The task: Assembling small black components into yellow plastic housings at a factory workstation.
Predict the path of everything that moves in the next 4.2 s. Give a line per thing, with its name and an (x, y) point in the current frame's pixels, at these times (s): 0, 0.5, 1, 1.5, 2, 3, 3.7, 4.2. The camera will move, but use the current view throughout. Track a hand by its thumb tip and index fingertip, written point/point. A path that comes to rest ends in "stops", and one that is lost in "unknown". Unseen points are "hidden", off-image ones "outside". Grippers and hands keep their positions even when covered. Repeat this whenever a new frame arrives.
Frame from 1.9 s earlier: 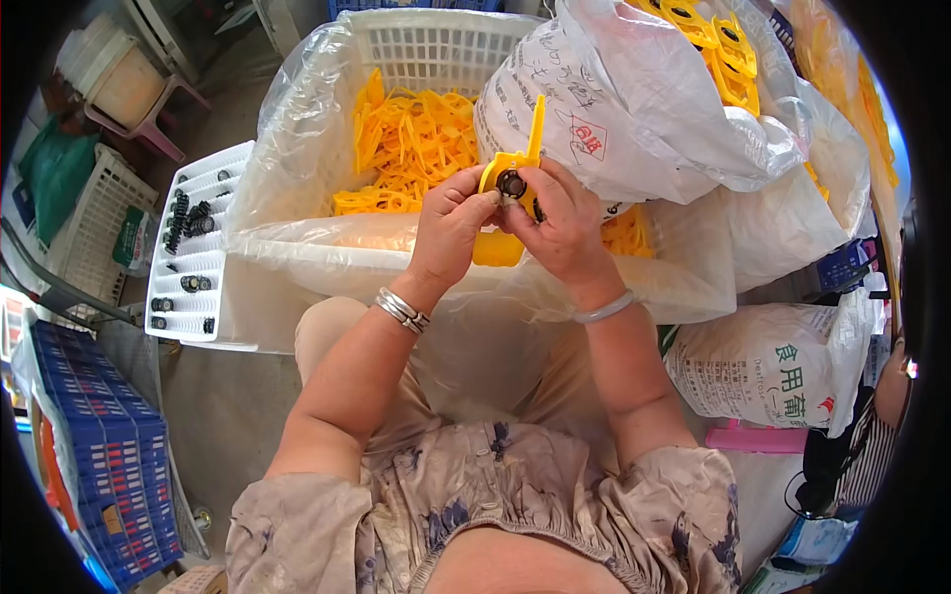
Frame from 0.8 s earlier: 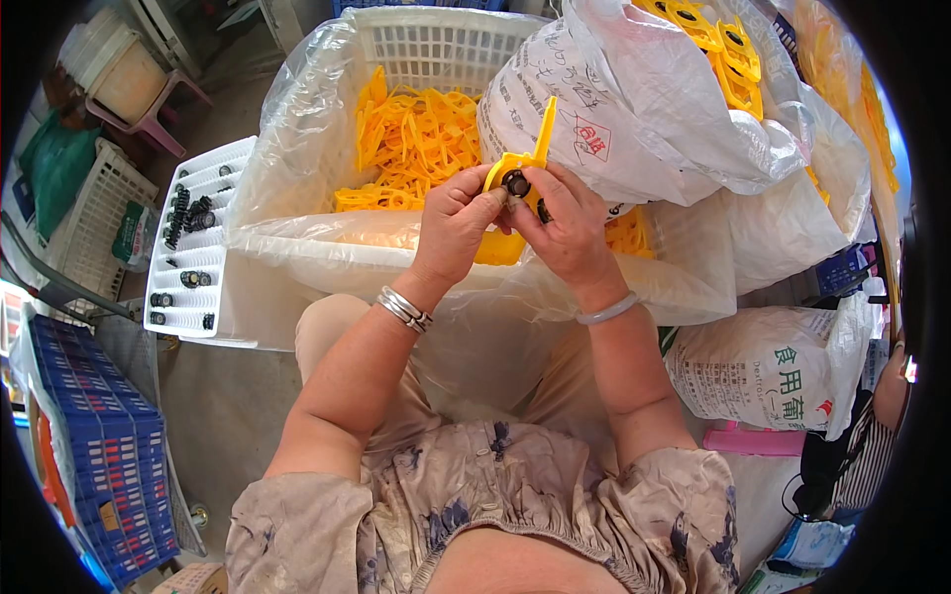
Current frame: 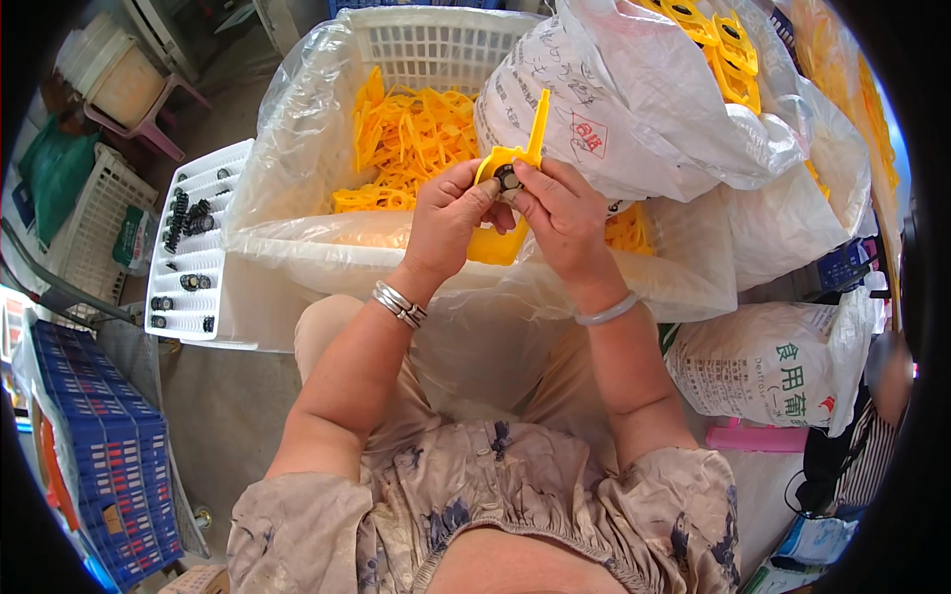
yellow plastic housing: (507, 190) (503, 188) (510, 199) (500, 204) (494, 209) hidden hidden hidden
black ring component: (508, 178) (501, 172) (509, 187) (496, 196) (490, 205) hidden hidden hidden
bunch of black ring components: (553, 199) (566, 186) (559, 186) (541, 196) (533, 199) hidden (428, 146) hidden
left hand: (493, 184)/(509, 173) (484, 178)/(503, 169) (498, 194)/(509, 175) (496, 210)/(500, 177) (487, 219)/(498, 192) (397, 164)/(398, 141) (312, 162)/(319, 145) (292, 177)/(306, 157)
right hand: (518, 195)/(521, 168) (533, 173)/(539, 147) (528, 184)/(525, 179) (511, 200)/(517, 196) (511, 200)/(514, 197) (601, 75)/(594, 59) (404, 135)/(403, 136) (429, 200)/(416, 197)

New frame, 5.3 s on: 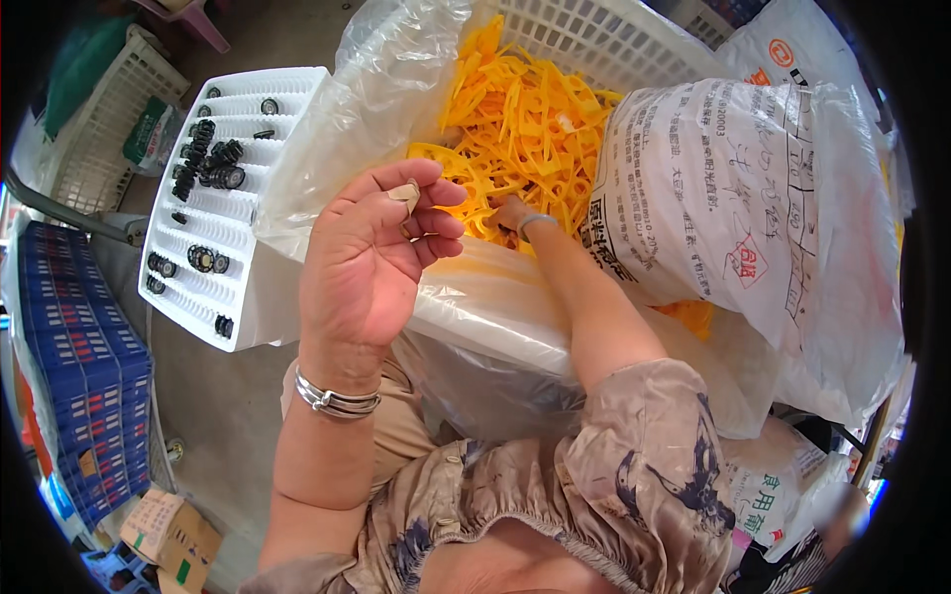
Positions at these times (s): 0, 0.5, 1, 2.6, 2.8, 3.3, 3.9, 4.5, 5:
yellow plastic housing: hidden (523, 166) (600, 178) (659, 315) (661, 318) (672, 316) (646, 284) (643, 281) (637, 265)
yellow plastic housing: hidden (497, 122) (605, 109) (641, 307) (641, 309) (654, 309) (628, 273) (622, 267) (612, 252)
black ring component: hidden hidden hidden hidden hidden hidden hidden (667, 304) (644, 285)
bunch of black ring components: hidden hidden (653, 182) hidden hidden (719, 310) (693, 307) (685, 316) (713, 289)
left hand: (398, 201)/(429, 166) (399, 185)/(424, 155) (549, 152)/(525, 109) (673, 335)/(687, 278) (676, 346)/(690, 284) (671, 339)/(693, 265) (659, 293)/(655, 225) (649, 306)/(663, 234) (633, 289)/(645, 213)
right hand: (487, 222)/(485, 203) (535, 165)/(533, 144) (635, 153)/(634, 120) (693, 286)/(704, 269) (687, 288)/(701, 265) (749, 277)/(743, 251) (674, 316)/(705, 256) (656, 316)/(689, 267) (695, 288)/(692, 264)

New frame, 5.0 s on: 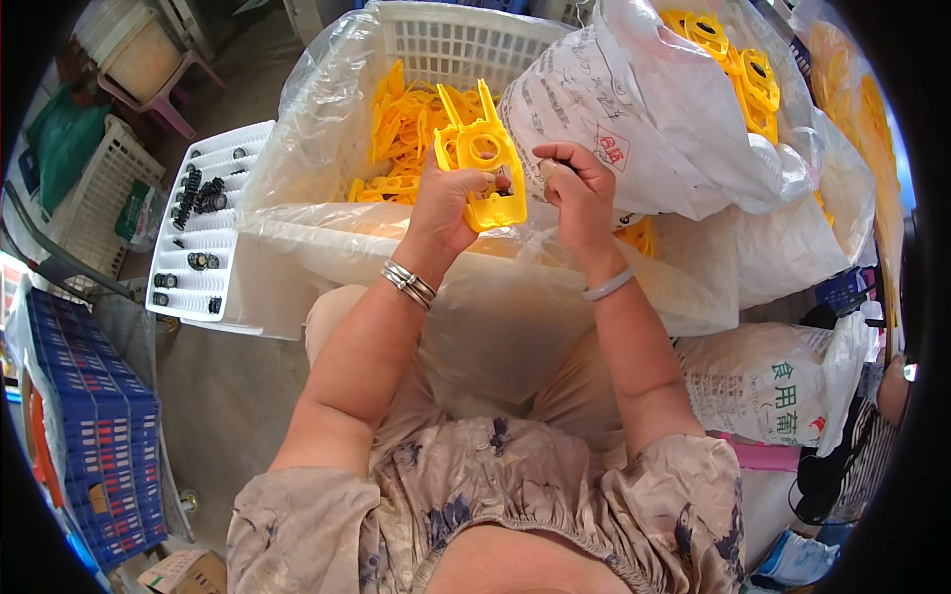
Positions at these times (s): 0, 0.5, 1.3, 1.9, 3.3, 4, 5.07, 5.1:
yellow plastic housing: (489, 169) (466, 153) (477, 158) (489, 165) (501, 189) (507, 195) (517, 193) (515, 192)
yellow plastic housing: (465, 166) (441, 156) (453, 156) (450, 161) (465, 172) (472, 173) stops
black ring component: (502, 183) (481, 170) hidden hidden (508, 169) stops
bunch of black ring components: (563, 165) (533, 196) (523, 203) hidden (556, 185) (546, 193) (556, 193) (556, 193)
left hand: (491, 185)/(482, 135) (461, 165)/(461, 133) (475, 182)/(474, 130) (469, 166)/(476, 131) (489, 168)/(487, 136) (490, 163)/(490, 138) (489, 168)/(496, 126) (487, 167)/(496, 126)
right hand: (547, 170)/(534, 153) (499, 205)/(493, 166) (493, 200)/(486, 170) (511, 193)/(501, 174) (537, 182)/(524, 153) (519, 191)/(512, 155) (522, 188)/(527, 151) (523, 188)/(527, 150)

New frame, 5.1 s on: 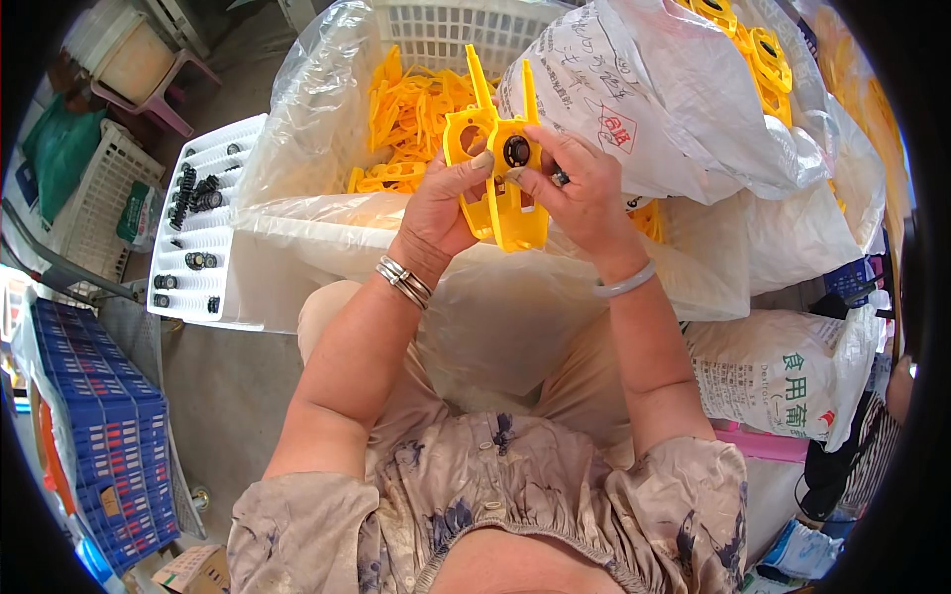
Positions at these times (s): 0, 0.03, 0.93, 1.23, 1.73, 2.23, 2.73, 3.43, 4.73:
left hand: (487, 153)/(494, 108) (485, 152)/(494, 108) (493, 157)/(496, 108) (503, 168)/(501, 116) (501, 170)/(484, 115) (497, 175)/(491, 111) (486, 173)/(481, 110) (499, 172)/(486, 108) (483, 167)/(483, 102)
right hand: (524, 173)/(528, 133) (525, 173)/(528, 133) (548, 163)/(551, 145) (541, 168)/(544, 150) (537, 171)/(540, 159) (527, 177)/(533, 169) (528, 173)/(533, 163) (519, 179)/(526, 164) (519, 170)/(517, 164)

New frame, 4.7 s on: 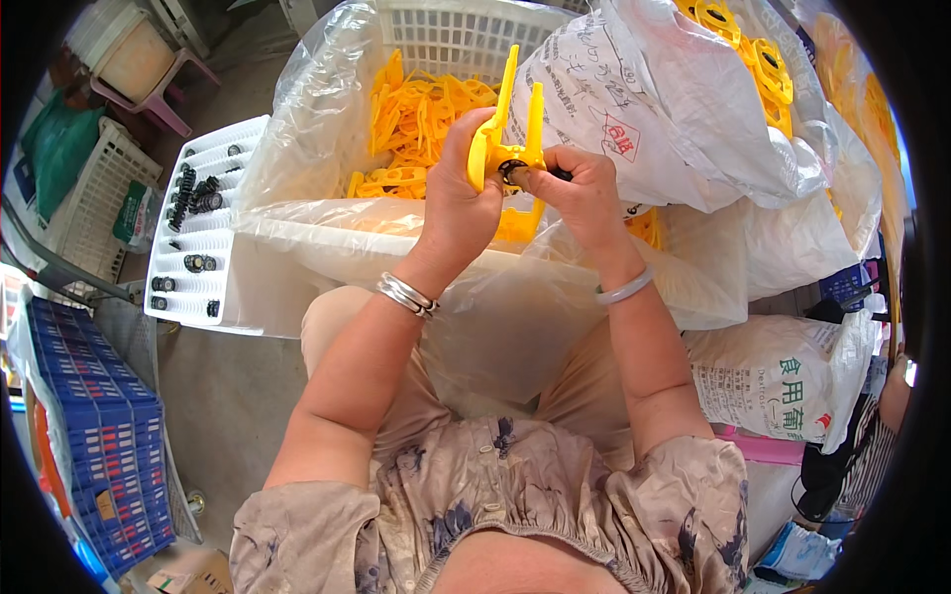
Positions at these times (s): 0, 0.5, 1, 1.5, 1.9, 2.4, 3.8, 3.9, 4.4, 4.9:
yellow plastic housing: (519, 181) (512, 180) (520, 167) (740, 27) hidden hidden hidden hidden hidden hidden
yellow plastic housing: (486, 153) (476, 151) (439, 155) (467, 150) (462, 159) (486, 173) (489, 177) (491, 178) (505, 181) (523, 187)
black ring component: (513, 172) (509, 167) (531, 152) hidden hidden hidden hidden hidden hidden hidden
bunch of black ring components: (562, 175) (559, 178) (576, 177) (550, 176) (527, 175) hidden (574, 200) (570, 201) (567, 201) (557, 193)
left hand: (491, 174)/(493, 109) (495, 173)/(478, 107) (458, 162)/(438, 119) (444, 120)/(482, 113) (479, 159)/(474, 130) (508, 182)/(495, 142) (504, 172)/(510, 151) (505, 172)/(510, 151) (493, 147)/(518, 154) (493, 155)/(529, 147)
right hand: (526, 177)/(524, 171) (532, 178)/(531, 174) (555, 173)/(557, 161) (838, 63)/(832, 43) (513, 184)/(525, 111) (519, 202)/(521, 147) (553, 203)/(536, 167) (549, 205)/(532, 169) (532, 203)/(535, 174) (524, 187)/(539, 160)

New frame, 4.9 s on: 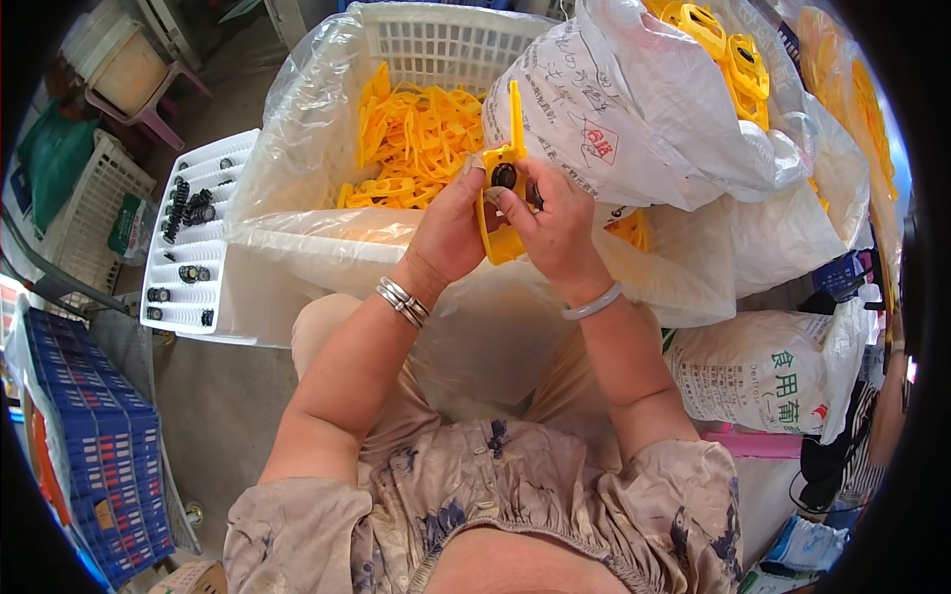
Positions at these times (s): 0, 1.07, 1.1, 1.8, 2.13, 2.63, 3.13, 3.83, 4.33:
bunch of black ring components: (535, 198) (535, 203) (536, 203) (539, 203) (537, 200) hidden hidden (533, 207) (567, 183)
left hand: (472, 163)/(507, 154) (476, 165)/(510, 147) (476, 164)/(510, 147) (485, 169)/(517, 146) (483, 168)/(512, 145) (488, 181)/(506, 163) (484, 175)/(504, 159) (491, 184)/(507, 154) (479, 170)/(499, 151)
right hand: (502, 193)/(516, 166) (506, 198)/(518, 170) (506, 198)/(518, 170) (511, 195)/(523, 173) (512, 194)/(521, 175) (508, 199)/(519, 176) (509, 198)/(514, 171) (508, 195)/(517, 169) (530, 180)/(532, 159)

